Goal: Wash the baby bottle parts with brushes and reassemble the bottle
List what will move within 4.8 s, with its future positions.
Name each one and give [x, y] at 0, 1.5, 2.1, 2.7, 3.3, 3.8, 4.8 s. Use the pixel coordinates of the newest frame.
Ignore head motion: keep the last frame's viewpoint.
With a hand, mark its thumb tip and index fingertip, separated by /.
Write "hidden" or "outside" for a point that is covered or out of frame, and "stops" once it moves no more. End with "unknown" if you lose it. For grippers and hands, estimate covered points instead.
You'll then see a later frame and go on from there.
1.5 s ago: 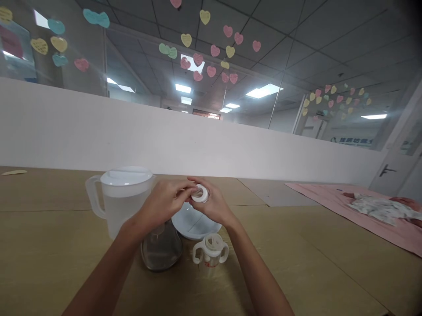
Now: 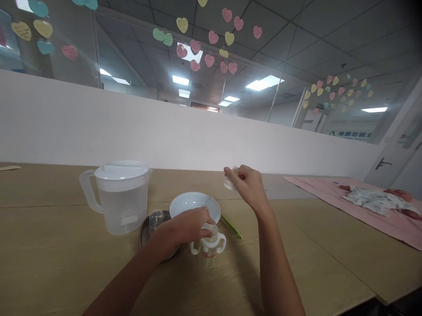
white bottle screw ring: [229, 183] [199, 233] [198, 232] [199, 232] [201, 230] stops
clear nipple with straw: [232, 174] [199, 225] [199, 223] [198, 223] [201, 222] stops
baby bottle with white handles: [209, 245] [199, 244] [199, 245] [199, 245] [199, 242] stops
clear dome bottle cap: [156, 221] [156, 221] [156, 221] [156, 221] [156, 221] [156, 221] [189, 206]
right hand: [226, 170]/[234, 185] [204, 226]/[197, 233] [205, 224]/[202, 225] [200, 226]/[194, 221] [205, 234]/[201, 222] [200, 235]/[204, 223] [200, 233]/[202, 222]

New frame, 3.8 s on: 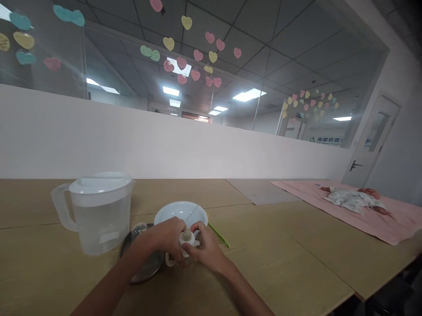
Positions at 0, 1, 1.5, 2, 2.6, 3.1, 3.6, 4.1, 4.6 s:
white bottle screw ring: [187, 240] [188, 241] [187, 239] [191, 242] [191, 244] [194, 245] [194, 241] [190, 241] [194, 244]
clear dome bottle cap: [139, 231] [169, 217] [181, 211] [187, 234] [188, 235] [192, 237] [192, 225] hidden hidden
left hand: [183, 266]/[178, 250] [146, 232]/[151, 217] [181, 216]/[184, 203] [186, 241]/[195, 232] [186, 242]/[191, 233] [184, 244]/[189, 238] [193, 230]/[200, 218] [181, 239]/[193, 229] [187, 245]/[207, 233]
right hand: [186, 249]/[190, 235] [186, 246]/[188, 234] [182, 249]/[190, 226] [183, 245]/[189, 228] [184, 245]/[191, 228] [181, 251]/[189, 228] [183, 248]/[198, 219] [181, 253]/[197, 220] [183, 250]/[194, 224]

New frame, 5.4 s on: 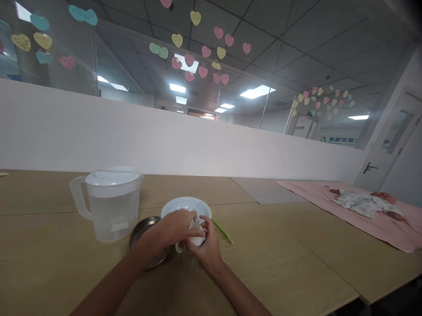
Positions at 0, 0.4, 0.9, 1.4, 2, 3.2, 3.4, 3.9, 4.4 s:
white bottle screw ring: [197, 235] [196, 230] [196, 208] [197, 205] [183, 184] [185, 189] [187, 192] [204, 211] [219, 229]
clear nipple with straw: [196, 224] [195, 216] [195, 204] [196, 201] [181, 182] [183, 187] [185, 189] [203, 209] [218, 226]
left hand: [202, 231]/[195, 230] [199, 213]/[186, 223] [194, 199]/[195, 204] [192, 195]/[200, 196] [178, 181]/[181, 178] [182, 186]/[185, 184] [182, 187]/[185, 187] [217, 224]/[218, 221] [220, 224]/[219, 231]
right hand: [187, 242]/[200, 218] [186, 240]/[199, 218] [192, 236]/[195, 224] [200, 230]/[196, 228] [212, 220]/[209, 223] [209, 220]/[205, 218] [208, 219]/[204, 218] [220, 216]/[205, 214] [226, 228]/[213, 223]

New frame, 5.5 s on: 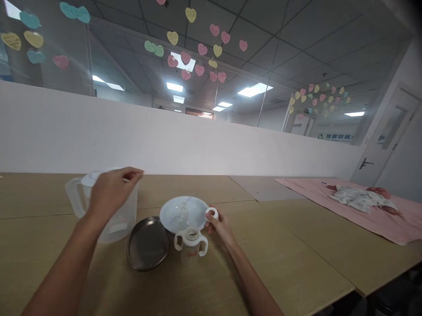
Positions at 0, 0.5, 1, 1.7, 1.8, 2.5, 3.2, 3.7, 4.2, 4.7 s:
white bottle screw ring: [212, 214] [203, 220] [191, 221] stops
translucent pitcher with white lid: [113, 207] hidden hidden [144, 186] [144, 185] [142, 184] [142, 183] [165, 188] [163, 193] [167, 189]
right hand: [207, 215]/[209, 207] [201, 223]/[204, 213] [205, 217]/[205, 215] [198, 235]/[202, 247] stops

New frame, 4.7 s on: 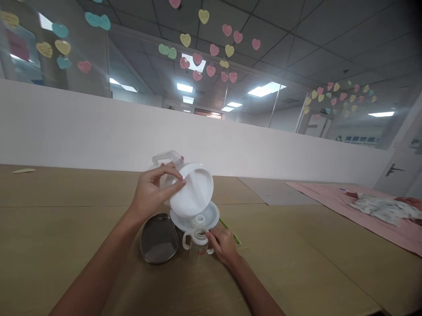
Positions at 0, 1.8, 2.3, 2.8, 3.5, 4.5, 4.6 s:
clear nipple with straw: [190, 216] [190, 216] [196, 204] [201, 193] [202, 192] [198, 180] [197, 179]
translucent pitcher with white lid: [181, 186] [131, 198] stops
yellow sponge brush with green handle: [229, 230] hidden [221, 220] [231, 210] [218, 207] [213, 205] [210, 210]
left hand: [184, 182]/[179, 181] [127, 165]/[116, 169] [201, 210]/[198, 215] [201, 201]/[199, 202] [203, 194]/[204, 197] [197, 181]/[202, 182] [196, 181]/[201, 180]
right hand: [208, 233]/[211, 245] [219, 223]/[216, 224] [228, 228]/[224, 225] [235, 221]/[233, 215] [224, 221]/[220, 213] [222, 219]/[215, 211] [222, 222]/[214, 214]

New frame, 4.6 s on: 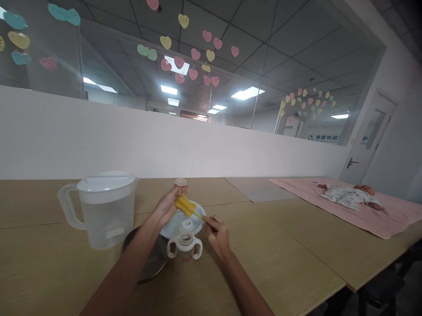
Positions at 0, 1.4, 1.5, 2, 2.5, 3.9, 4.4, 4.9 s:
white bottle screw ring: [188, 225] [188, 225] [188, 225] [188, 225] [188, 225] [185, 223] [185, 207] [171, 197]
clear nipple with straw: [181, 184] [144, 251] stops
clear dome bottle cap: [178, 218] [178, 218] [178, 218] [177, 201] [185, 209] [146, 238] stops
yellow sponge brush with green handle: [196, 214] [203, 213] [203, 212] [203, 213] [201, 216] [205, 207] [207, 207] [202, 213]
right hand: [209, 226]/[201, 218] [215, 225]/[208, 217] [215, 225]/[208, 217] [214, 224]/[208, 217] [216, 229]/[208, 219] [216, 221]/[211, 215] [217, 221]/[212, 216] [214, 224]/[209, 220]

